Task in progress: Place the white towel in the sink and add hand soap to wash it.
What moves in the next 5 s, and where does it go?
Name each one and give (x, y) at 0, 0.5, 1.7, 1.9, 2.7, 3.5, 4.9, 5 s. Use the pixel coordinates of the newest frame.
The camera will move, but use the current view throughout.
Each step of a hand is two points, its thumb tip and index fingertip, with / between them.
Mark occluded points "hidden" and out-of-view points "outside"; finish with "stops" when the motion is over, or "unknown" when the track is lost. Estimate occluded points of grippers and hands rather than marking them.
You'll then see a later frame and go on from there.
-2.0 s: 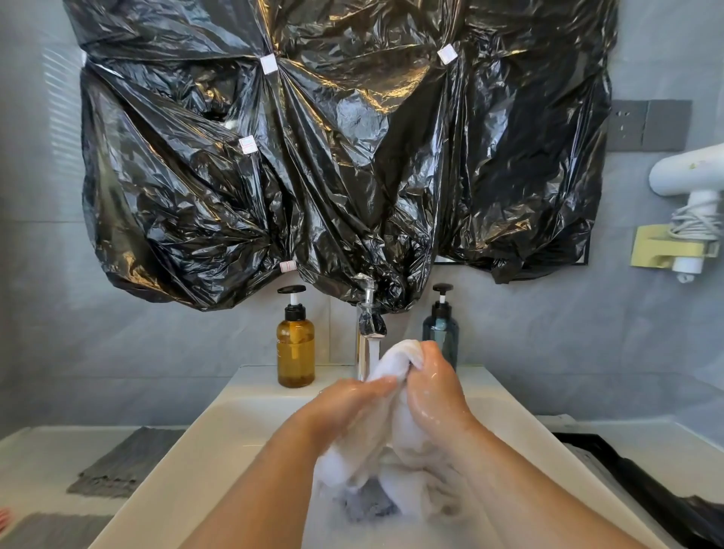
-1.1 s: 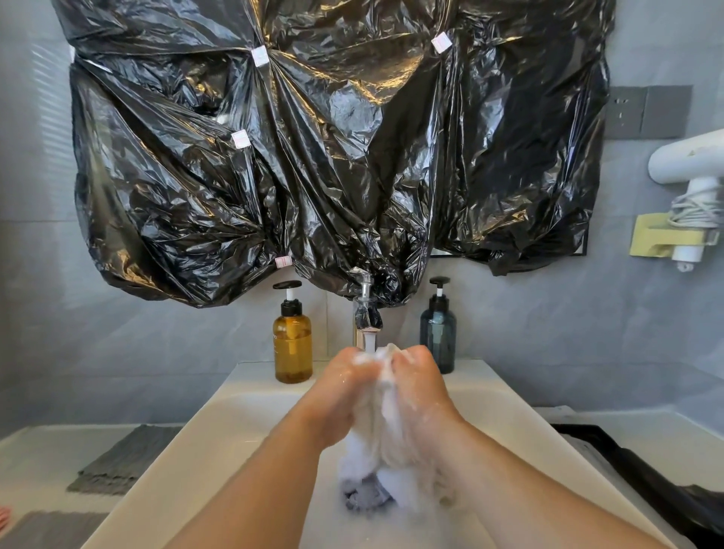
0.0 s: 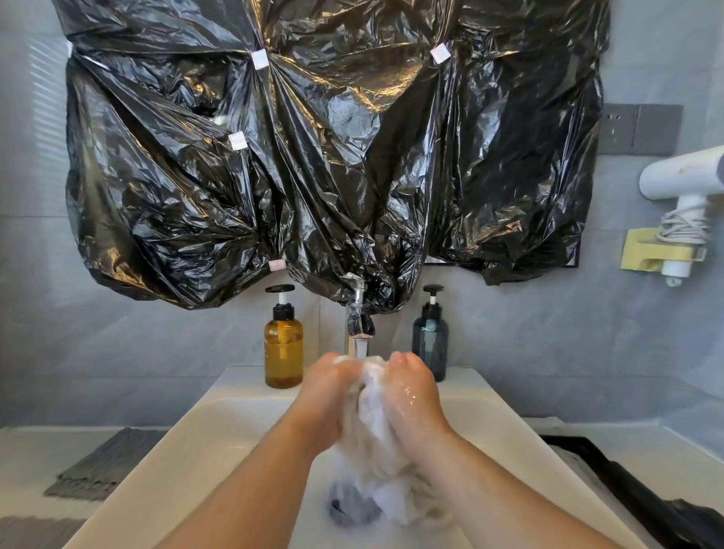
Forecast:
white towel: (377, 436) (384, 432) (379, 447) (385, 439) (390, 443) (383, 441) (375, 436) (384, 435)
left hand: (370, 381)/(368, 384) (354, 346)/(372, 405) (355, 360)/(360, 366) (363, 359)/(368, 366) (372, 368)/(370, 376) (362, 357)/(371, 376) (326, 401)/(326, 398) (369, 425)/(379, 397)
right hand: (406, 355)/(391, 364) (379, 364)/(372, 360) (378, 361)/(367, 386) (386, 358)/(393, 372) (401, 362)/(392, 375) (398, 358)/(385, 372) (384, 383)/(380, 369) (387, 368)/(381, 345)

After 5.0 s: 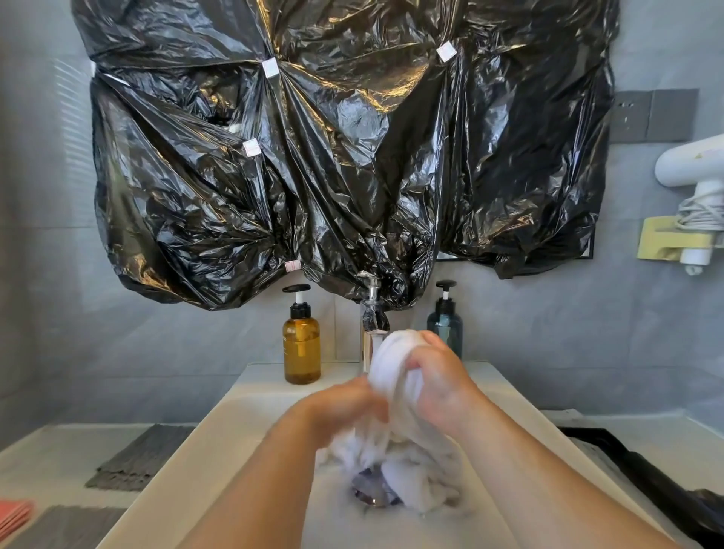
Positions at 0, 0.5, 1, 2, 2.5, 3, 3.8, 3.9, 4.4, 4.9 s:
white towel: (402, 428) (380, 428) (381, 460) (378, 451) (396, 439) (368, 443) (375, 425) (370, 427) (380, 454) (357, 445)
left hand: (387, 418)/(395, 392) (350, 376)/(366, 380) (367, 371)/(375, 374) (368, 356)/(365, 372) (397, 361)/(399, 373) (354, 350)/(357, 371) (377, 358)/(395, 384) (359, 349)/(387, 381) (367, 390)/(380, 393) (340, 353)/(347, 374)
right hand: (403, 364)/(397, 341) (407, 378)/(396, 382) (378, 376)/(374, 370) (386, 364)/(379, 385) (427, 345)/(416, 356) (381, 362)/(367, 383) (416, 357)/(404, 351) (406, 372)/(394, 369) (404, 361)/(398, 382) (375, 375)/(377, 388)

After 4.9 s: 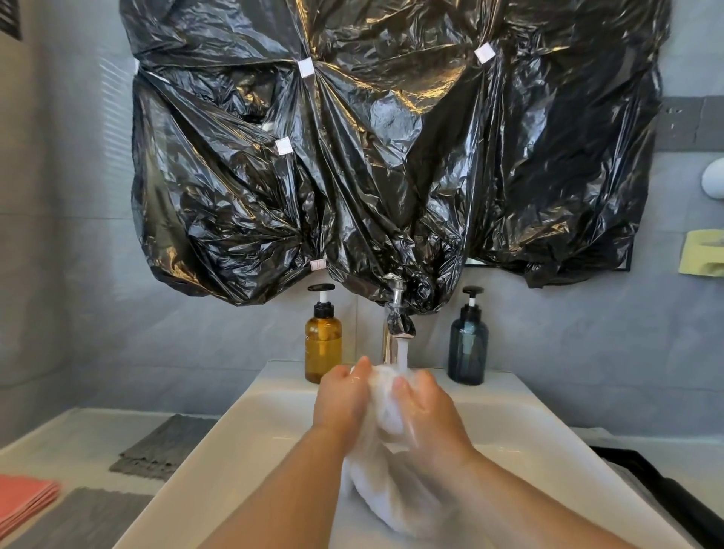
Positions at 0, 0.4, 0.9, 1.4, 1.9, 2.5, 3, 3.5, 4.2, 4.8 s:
white towel: (379, 451) (401, 470) (403, 426) (390, 431) (401, 448) (400, 422) (421, 421) (394, 432) (410, 404) (398, 428)
left hand: (364, 356)/(370, 377) (401, 387)/(421, 403) (408, 390)/(417, 395) (370, 347)/(375, 360) (397, 378)/(400, 387) (390, 392)/(389, 376) (399, 374)/(397, 390) (363, 353)/(368, 379) (397, 357)/(425, 402) (391, 360)/(395, 374)
right hand: (400, 380)/(400, 393) (428, 372)/(414, 388) (460, 352)/(460, 352) (400, 373)/(405, 379) (435, 364)/(421, 379) (433, 397)/(436, 404) (436, 375)/(427, 373) (398, 367)/(402, 392) (431, 364)/(427, 362) (421, 366)/(414, 383)

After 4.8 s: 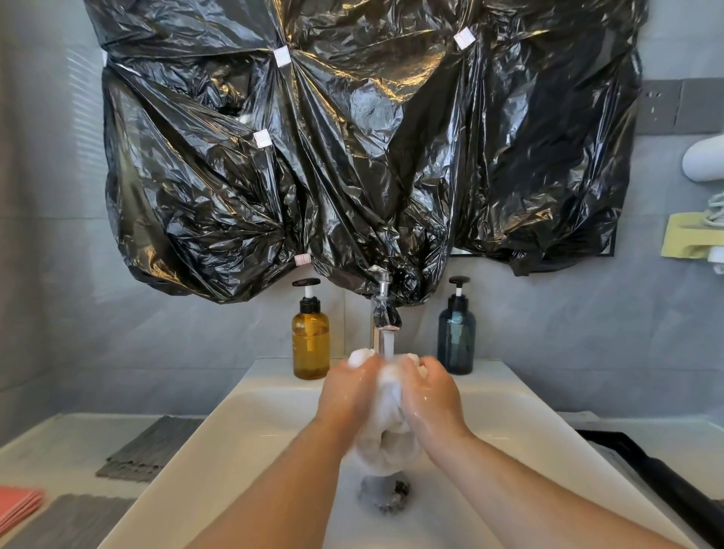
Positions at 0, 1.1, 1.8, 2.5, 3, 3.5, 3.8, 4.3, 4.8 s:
white towel: (386, 421) (410, 403) (396, 433) (356, 410) (403, 434) (370, 412) (380, 420) (395, 418) (371, 431)
left hand: (378, 353)/(382, 367) (405, 353)/(399, 379) (389, 367)/(399, 367) (300, 344)/(318, 355) (400, 372)/(386, 366) (331, 342)/(336, 358) (370, 337)/(366, 351) (387, 346)/(392, 369) (359, 350)/(366, 357)
right hand: (408, 358)/(401, 375) (442, 356)/(436, 364) (413, 364)/(399, 377) (373, 432)/(366, 419) (405, 387)/(393, 391) (375, 408)/(378, 389) (392, 365)/(382, 372) (432, 341)/(416, 365) (395, 361)/(383, 377)

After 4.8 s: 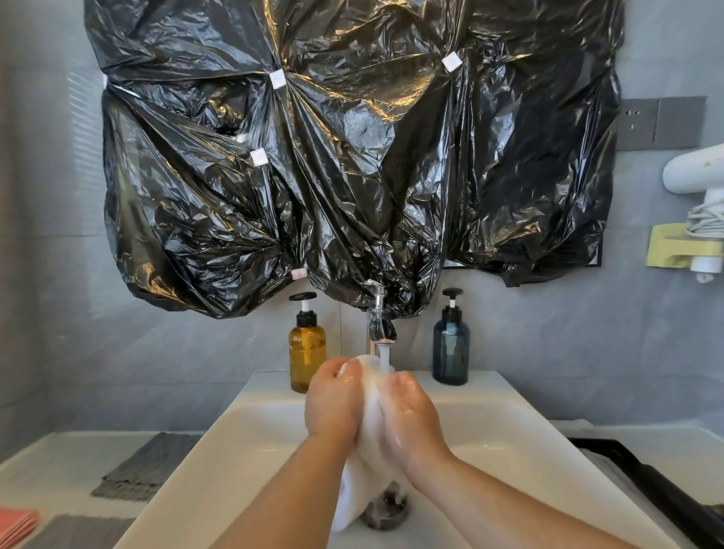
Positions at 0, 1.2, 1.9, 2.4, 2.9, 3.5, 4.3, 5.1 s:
white towel: (369, 444) (369, 479) (370, 469) (392, 452) (376, 449) (400, 448) (379, 455) (374, 429)
left hand: (355, 363)/(363, 370) (373, 380)/(383, 381) (357, 371)/(365, 376) (390, 371)/(396, 387) (348, 364)/(365, 380) (391, 365)/(419, 393) (377, 380)/(384, 389) (374, 382)/(375, 370)
right hand: (391, 373)/(380, 390) (400, 369)/(386, 385) (391, 369)/(379, 381) (429, 373)/(420, 387) (390, 383)/(378, 387) (431, 364)/(422, 377) (410, 380)/(396, 375) (385, 404)/(372, 378)

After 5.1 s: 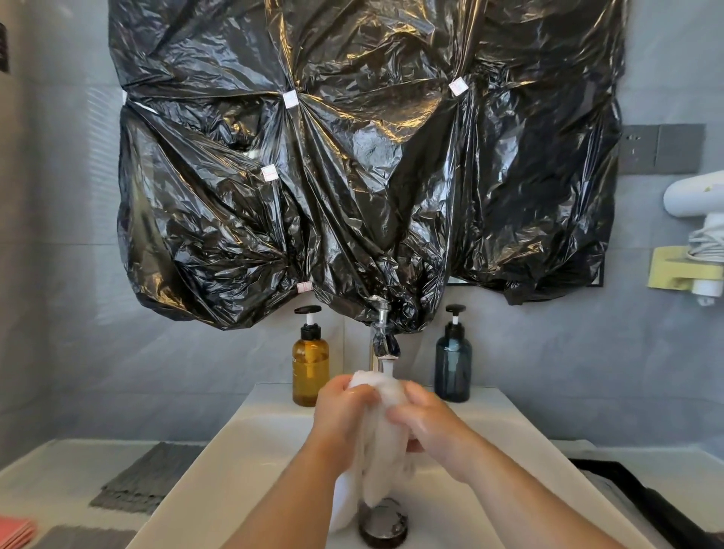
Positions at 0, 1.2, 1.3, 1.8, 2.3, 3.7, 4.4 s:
white towel: (377, 445) (402, 465) (410, 446) (384, 468) (406, 458) (390, 484) (366, 412)
left hand: (377, 397)/(378, 385) (394, 384)/(416, 409) (396, 383)/(418, 412) (362, 386)/(372, 393) (401, 412)/(394, 408) (363, 479)/(361, 435) (362, 472)/(362, 459)
right hand: (388, 420)/(375, 393) (422, 387)/(408, 393) (442, 377)/(426, 380) (392, 380)/(384, 395) (424, 376)/(417, 386) (467, 456)/(485, 446) (380, 386)/(369, 376)

